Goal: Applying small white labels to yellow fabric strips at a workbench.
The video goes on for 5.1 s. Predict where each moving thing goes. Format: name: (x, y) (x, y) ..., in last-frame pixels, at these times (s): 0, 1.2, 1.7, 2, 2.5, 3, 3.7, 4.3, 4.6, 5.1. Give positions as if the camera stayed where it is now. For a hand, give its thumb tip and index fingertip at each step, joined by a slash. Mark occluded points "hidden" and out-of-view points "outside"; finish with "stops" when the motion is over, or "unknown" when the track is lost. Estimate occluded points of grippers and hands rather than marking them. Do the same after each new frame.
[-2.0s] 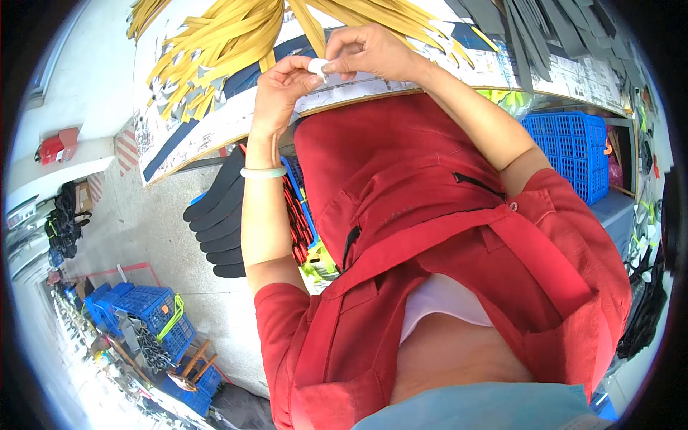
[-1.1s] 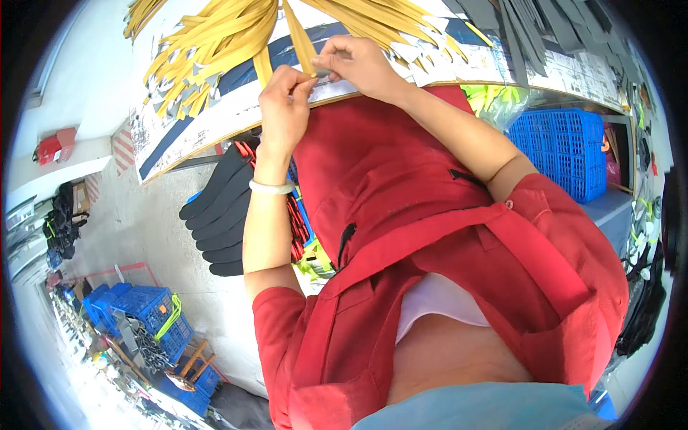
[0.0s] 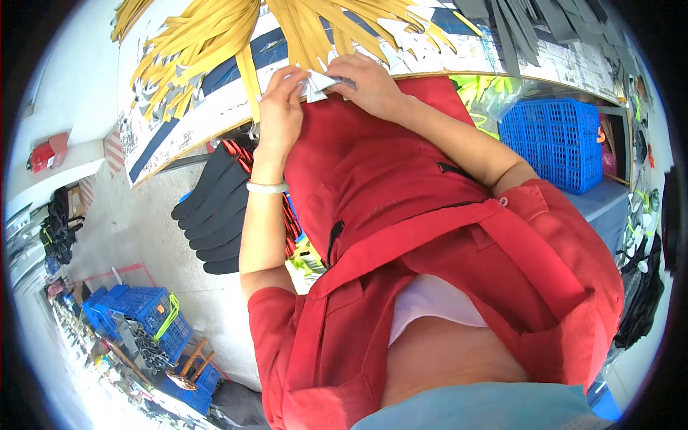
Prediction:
yellow fabric strip with white-grey tip: (298, 45) (267, 16) (263, 13) (267, 14) (270, 39) (211, 67) hidden hidden hidden hidden
yellow fabric strip with white-grey tip: hidden hidden hidden hidden hidden hidden (288, 40) (271, 30) (265, 11) (269, 25)
left hand: (301, 88)/(304, 77) (277, 72)/(274, 62) (271, 76)/(272, 65) (270, 62)/(265, 67) (272, 79)/(273, 73) (213, 115)/(206, 108) (325, 82)/(323, 70) (303, 64)/(296, 57) (271, 48)/(271, 42) (285, 56)/(279, 45)
right hand: (332, 88)/(328, 74) (283, 60)/(280, 58) (284, 75)/(283, 67) (271, 51)/(272, 45) (287, 60)/(290, 63) (330, 64)/(328, 62) (332, 74)/(326, 67) (300, 56)/(304, 55) (282, 54)/(286, 50) (294, 36)/(294, 32)

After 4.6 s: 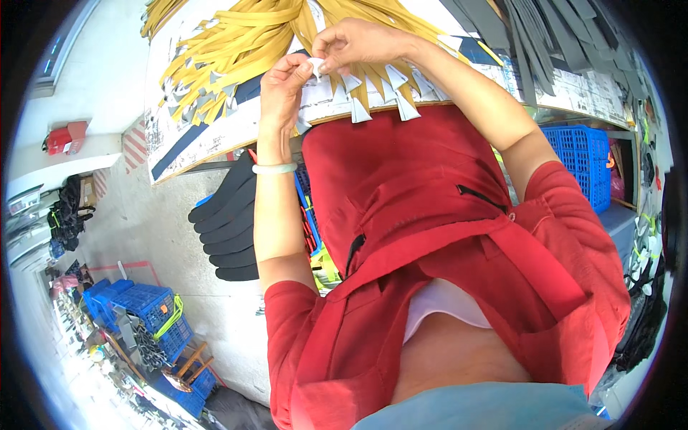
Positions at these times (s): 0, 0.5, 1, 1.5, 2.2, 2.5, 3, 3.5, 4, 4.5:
yellow fabric strip with white-grey tip: (306, 28) (308, 42) (309, 48) hidden hidden hidden hidden hidden hidden hidden
yellow fabric strip with white-grey tip: hidden hidden hidden (318, 56) (305, 36) (320, 33) (312, 50) (265, 72) hidden hidden
yellow fabric strip with white-grey tip: hidden hidden hidden hidden hidden hidden hidden hidden (331, 46) (315, 32)
left hand: (310, 65)/(310, 59) (322, 74)/(316, 62) (316, 80)/(316, 84) (333, 100)/(332, 93) (315, 77)/(311, 69) (335, 80)/(325, 66) (318, 87)/(317, 85) (277, 106)/(272, 99) (340, 98)/(337, 91) (323, 75)/(319, 68)
right hand: (321, 72)/(324, 69) (331, 56)/(331, 51) (331, 70)/(332, 75) (357, 86)/(346, 81) (316, 73)/(319, 70) (326, 65)/(327, 60) (328, 77)/(330, 79) (350, 88)/(346, 83) (344, 88)/(346, 85) (335, 59)/(334, 59)

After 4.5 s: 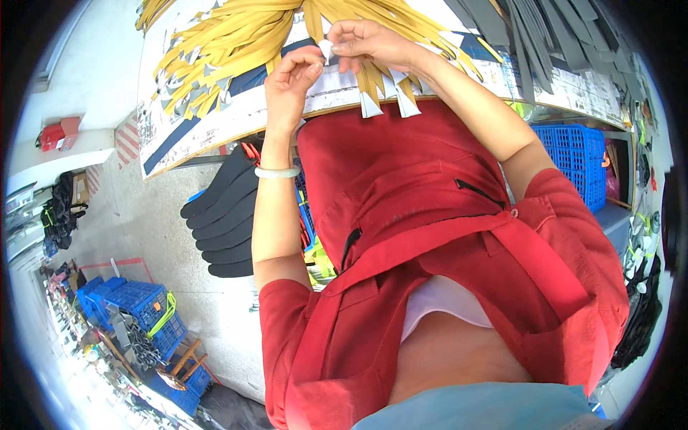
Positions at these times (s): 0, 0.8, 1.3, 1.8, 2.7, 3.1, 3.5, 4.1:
yellow fabric strip with white-grey tip: (314, 23) (317, 28) (316, 29) (308, 30) (240, 49) hidden hidden hidden
yellow fabric strip with white-grey tip: hidden hidden hidden hidden hidden (383, 47) (350, 32) (315, 22)
left hand: (321, 66)/(318, 60) (313, 68)/(311, 60) (320, 72)/(311, 60) (317, 66)/(314, 65) (211, 106)/(207, 102) (360, 111)/(363, 106) (357, 79)/(358, 65) (327, 64)/(321, 52)
right hand: (334, 50)/(333, 51) (326, 64)/(323, 62) (327, 64)/(325, 62) (318, 66)/(326, 60) (364, 42)/(364, 50) (407, 76)/(397, 70) (367, 72)/(370, 68) (335, 65)/(339, 60)

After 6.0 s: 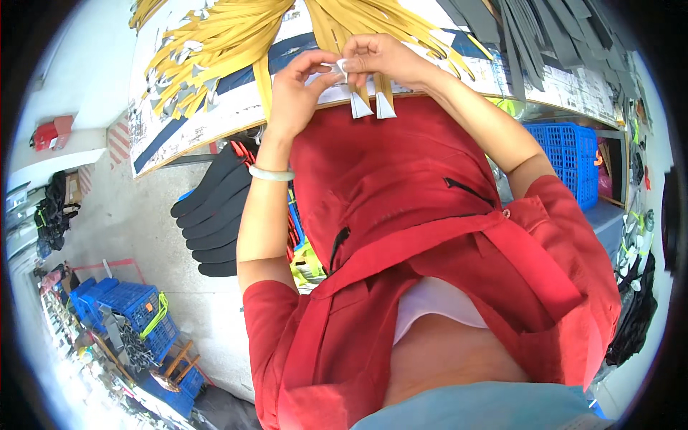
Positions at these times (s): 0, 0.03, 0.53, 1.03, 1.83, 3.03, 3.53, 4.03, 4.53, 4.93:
yellow fabric strip with white-grey tip: (326, 34) (323, 33) (315, 30) (305, 39) hidden hidden hidden hidden hidden hidden
yellow fabric strip with white-grey tip: (349, 53) (349, 53) (349, 53) (349, 53) (333, 59) (321, 40) (237, 69) hidden hidden hidden
left hand: (337, 77)/(335, 63) (334, 74)/(331, 60) (323, 68)/(317, 62) (305, 82)/(303, 78) (354, 111)/(357, 106) (304, 85)/(296, 70) (212, 113)/(211, 107) (375, 114)/(380, 110) (368, 70)/(364, 64) (369, 63)/(363, 51)
right hand: (344, 70)/(345, 70) (341, 67)/(341, 67) (325, 68)/(328, 63) (322, 63)/(319, 63) (367, 77)/(368, 81) (330, 70)/(321, 63) (360, 62)/(360, 71) (416, 94)/(409, 84) (375, 65)/(372, 60) (371, 52)/(372, 51)

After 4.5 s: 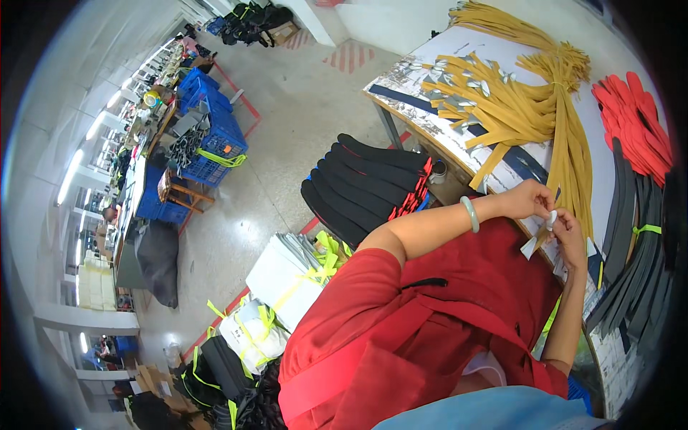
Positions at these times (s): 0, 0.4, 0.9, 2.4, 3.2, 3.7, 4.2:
yellow fabric strip with white-grey tip: (558, 163) (561, 157) (560, 156) (482, 87) hidden hidden hidden
yellow fabric strip with white-grey tip: hidden hidden hidden hidden (572, 187) (568, 179) (555, 160)
left hand: (547, 220)/(549, 214) (553, 216)/(556, 207) (538, 188)/(537, 186) (403, 97)/(400, 88) (549, 222)/(560, 214) (543, 209)/(552, 201) (534, 194)/(537, 191)
right hand: (552, 221)/(552, 217) (558, 213)/(558, 213) (548, 196)/(549, 198) (544, 249)/(541, 254) (561, 225)/(563, 221) (553, 212)/(555, 212) (556, 191)/(551, 183)

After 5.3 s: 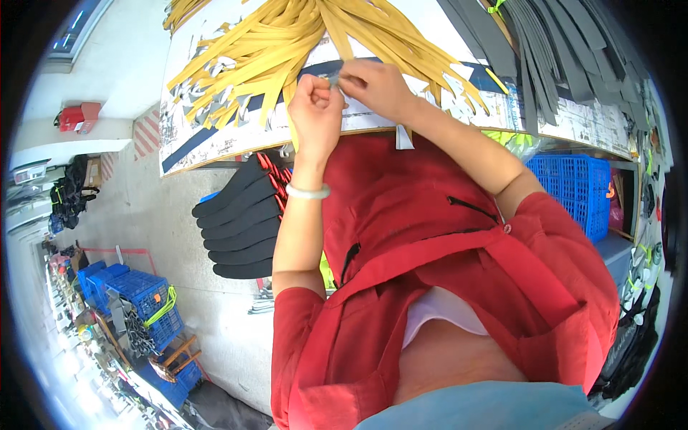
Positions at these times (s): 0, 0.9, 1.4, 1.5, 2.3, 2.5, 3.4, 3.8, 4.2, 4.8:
yellow fabric strip with white-grey tip: hidden hidden (389, 52) (387, 50) (339, 33) (337, 33) (245, 79) hidden hidden hidden
yellow fabric strip with white-grey tip: (392, 78) (392, 78) (392, 78) (392, 78) (392, 78) (392, 78) (392, 78) (392, 85) (383, 71) (361, 79)
left hand: (338, 90)/(333, 87) (291, 130)/(292, 125) (417, 86)/(419, 80) (412, 90)/(412, 83) (340, 69)/(341, 60) (333, 77)/(335, 70) (212, 108)/(204, 103) (394, 140)/(405, 130) (391, 131)/(388, 115) (359, 136)/(362, 119)
right hand: (343, 80)/(347, 77) (416, 104)/(417, 102) (426, 87)/(425, 84) (429, 92)/(428, 88) (351, 74)/(349, 68) (342, 71)/(346, 70) (395, 56)/(394, 64) (417, 125)/(419, 129) (401, 112)/(393, 106) (373, 128)/(375, 123)

